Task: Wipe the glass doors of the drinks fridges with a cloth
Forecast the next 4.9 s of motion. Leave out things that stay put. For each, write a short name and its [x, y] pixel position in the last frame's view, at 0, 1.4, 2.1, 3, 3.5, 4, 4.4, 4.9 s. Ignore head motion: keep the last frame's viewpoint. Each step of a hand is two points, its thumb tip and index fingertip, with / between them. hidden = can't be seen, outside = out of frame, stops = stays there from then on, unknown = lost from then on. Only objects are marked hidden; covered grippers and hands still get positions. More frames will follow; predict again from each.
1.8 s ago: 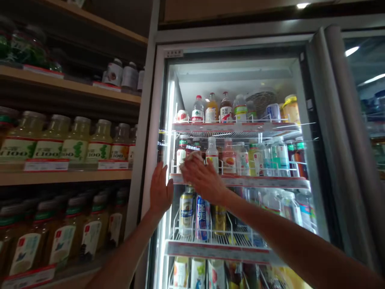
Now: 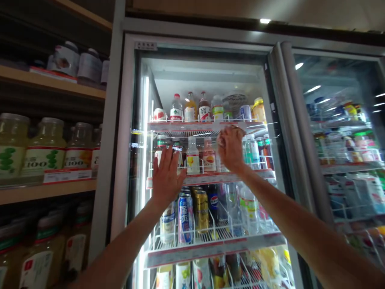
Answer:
light cleaning cloth: [232, 136] [249, 182] [210, 200] [259, 199] [229, 208] [238, 207] [267, 197] [262, 195]
left hand: [183, 170]/[177, 152] [185, 204]/[176, 187] [177, 211]/[169, 195] [178, 220]/[171, 204] [179, 221]/[172, 206] [192, 227]/[184, 210] [198, 233]/[191, 214] [200, 233]/[191, 213]
right hand: [218, 149]/[215, 139] [227, 191]/[227, 176] [210, 204]/[207, 188] [235, 205]/[240, 189] [227, 217]/[228, 200] [231, 216]/[231, 198] [248, 207]/[249, 192] [246, 209]/[244, 191]

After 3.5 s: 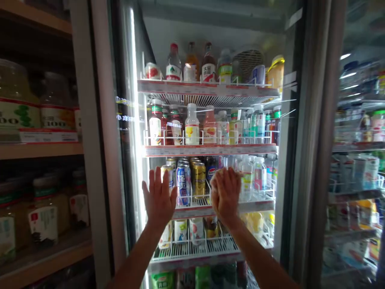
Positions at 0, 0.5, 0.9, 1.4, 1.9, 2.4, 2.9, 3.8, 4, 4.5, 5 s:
light cleaning cloth: [227, 178] [236, 177] [268, 169] [264, 167] [241, 180] [163, 162] [198, 167] [208, 172] [163, 147] [208, 177] [158, 178]
left hand: [176, 187]/[168, 173] [189, 193]/[181, 177] [194, 198]/[188, 181] [196, 198]/[189, 181] [242, 195]/[232, 174] [189, 169]/[184, 156] [195, 167]/[196, 155] [194, 166]/[196, 150] [180, 157]/[178, 143] [194, 172]/[197, 157] [175, 188]/[173, 172]
right hand: [225, 186]/[227, 170] [228, 185]/[230, 169] [247, 178]/[250, 164] [244, 180]/[244, 164] [235, 190]/[234, 172] [256, 177]/[258, 163] [255, 163]/[255, 149] stops

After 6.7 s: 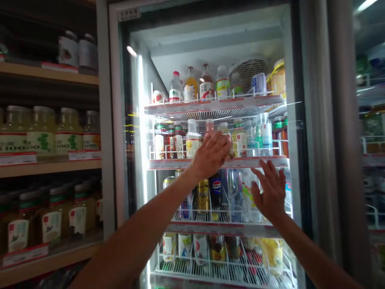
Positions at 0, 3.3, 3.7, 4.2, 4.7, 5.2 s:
light cleaning cloth: [221, 148] [98, 81] [116, 140] hidden hidden [89, 221]
right hand: [253, 182]/[250, 170] [24, 58]/[34, 26] [78, 148]/[82, 115] outside unknown

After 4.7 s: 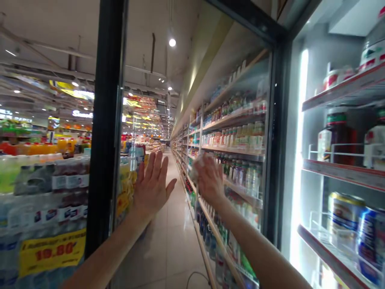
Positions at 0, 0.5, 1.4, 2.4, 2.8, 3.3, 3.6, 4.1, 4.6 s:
light cleaning cloth: [202, 166] [231, 162] [201, 187] [193, 186] [188, 184] [168, 135] [187, 181] [165, 132] [167, 172]
framed glass fridge door: [194, 153] [197, 152] [194, 157] [201, 154] [202, 153] [201, 153] [201, 153] [203, 152] [206, 154]
left hand: [174, 178]/[168, 157] [170, 190]/[166, 170] [168, 201]/[165, 185] [201, 197]/[201, 180] [190, 187]/[191, 176] [165, 153]/[179, 138] [182, 178]/[193, 165] [171, 160]/[180, 150] [163, 183]/[175, 173]
right hand: [206, 174]/[204, 160] [218, 172]/[223, 157] [208, 194]/[205, 179] [205, 197]/[211, 178] [217, 184]/[218, 171] [215, 184]/[217, 171] stops

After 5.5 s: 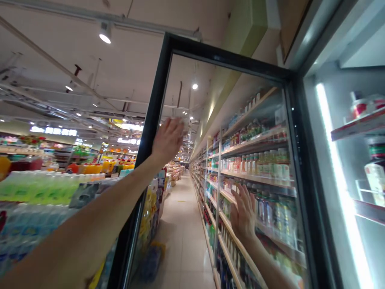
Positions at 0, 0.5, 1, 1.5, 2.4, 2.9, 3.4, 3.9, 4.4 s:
light cleaning cloth: [176, 128] [210, 158] [189, 132] [207, 145] [176, 137] [203, 183] [180, 143] [214, 185] [256, 157]
left hand: [190, 149]/[194, 138] [203, 155]/[210, 146] [202, 148]/[205, 137] [208, 154]/[213, 145] [191, 161]/[196, 149] [193, 178]/[203, 169] [194, 167]/[197, 155] [211, 192]/[219, 178] [195, 193]/[186, 165]
right hand: [234, 203]/[231, 190] [233, 203]/[231, 191] [234, 203]/[231, 191] [235, 203]/[231, 192] [234, 203]/[231, 192] [234, 203]/[231, 192] [235, 203]/[231, 191] [229, 200]/[229, 184] [246, 164]/[245, 154]

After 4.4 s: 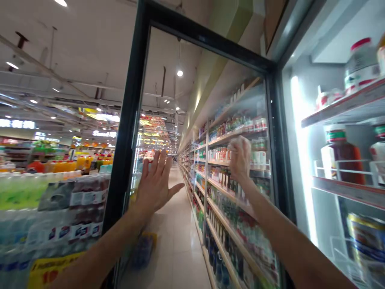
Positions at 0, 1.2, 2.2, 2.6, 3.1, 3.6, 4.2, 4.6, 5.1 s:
light cleaning cloth: [239, 146] [242, 148] [206, 180] [215, 184] [251, 193] [241, 199] [245, 206] [248, 217] [265, 216]
framed glass fridge door: [202, 169] [201, 165] [199, 164] [198, 166] [198, 166] [197, 167] [193, 168] stops
left hand: [182, 183]/[171, 157] [178, 176]/[172, 155] [190, 196]/[186, 176] [198, 203]/[193, 183] [195, 202]/[192, 183] [196, 203]/[193, 183] [192, 228]/[193, 209] [196, 229]/[193, 210] [196, 229]/[193, 209]
right hand: [230, 153]/[229, 144] [230, 158]/[229, 148] [215, 190]/[214, 175] [223, 193]/[222, 178] [237, 203]/[233, 200] [238, 211]/[236, 197] [235, 218]/[232, 205] [238, 227]/[235, 213] [249, 224]/[252, 209]

